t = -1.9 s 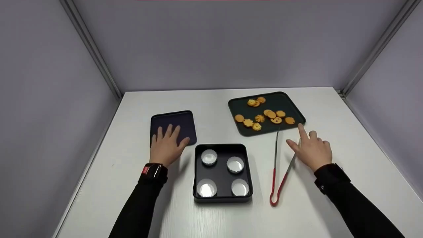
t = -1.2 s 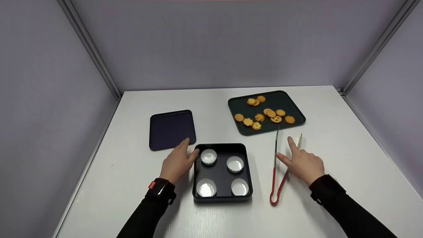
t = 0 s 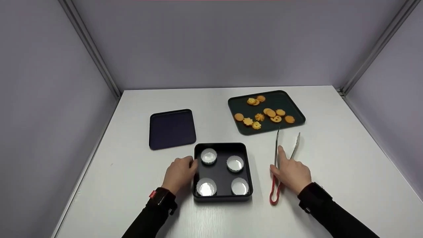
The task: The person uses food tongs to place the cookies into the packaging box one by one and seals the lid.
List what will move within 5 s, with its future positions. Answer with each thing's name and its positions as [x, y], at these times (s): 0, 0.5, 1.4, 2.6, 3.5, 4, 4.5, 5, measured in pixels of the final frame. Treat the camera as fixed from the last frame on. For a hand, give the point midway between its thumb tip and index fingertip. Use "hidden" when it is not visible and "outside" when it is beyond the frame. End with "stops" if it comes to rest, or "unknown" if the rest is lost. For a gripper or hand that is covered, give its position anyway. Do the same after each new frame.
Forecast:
metal tongs with red handles: [283, 165] [284, 165] [297, 156] [300, 128] [294, 126] [293, 127] [295, 127] [296, 125]
right hand: [276, 157] [280, 164] [304, 169] [310, 142] [302, 139] [301, 137] [305, 138] [305, 136]

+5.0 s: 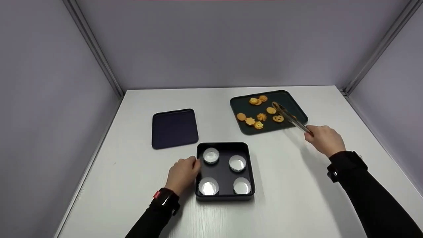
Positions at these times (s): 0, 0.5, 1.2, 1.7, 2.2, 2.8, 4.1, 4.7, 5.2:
metal tongs with red handles: [299, 124] [289, 130] [275, 155] [273, 161] [270, 159] [270, 159] [272, 158] [276, 147] [286, 125]
plain round cookie: [275, 106] [259, 108] [236, 144] [236, 156] [236, 159] [237, 167] stops
right hand: [308, 136] [296, 139] [291, 164] [294, 169] [296, 165] [294, 163] [295, 161] [301, 152] [306, 137]

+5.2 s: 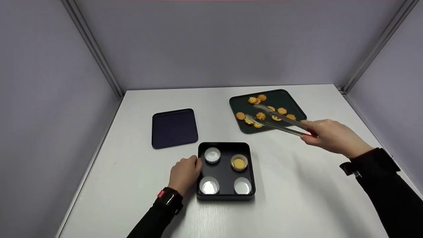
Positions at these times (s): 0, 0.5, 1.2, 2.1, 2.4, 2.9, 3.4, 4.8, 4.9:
metal tongs with red handles: [285, 124] [282, 125] [276, 129] [275, 127] [276, 127] [275, 129] [275, 129] [273, 127] [274, 126]
right hand: [305, 136] [294, 134] [284, 136] stops

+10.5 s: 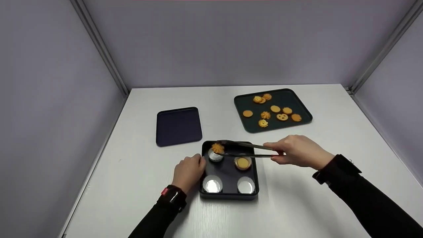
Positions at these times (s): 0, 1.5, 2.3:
metal tongs with red handles: [258, 151] [255, 149] [277, 123]
right hand: [270, 155] [268, 154] [290, 133]

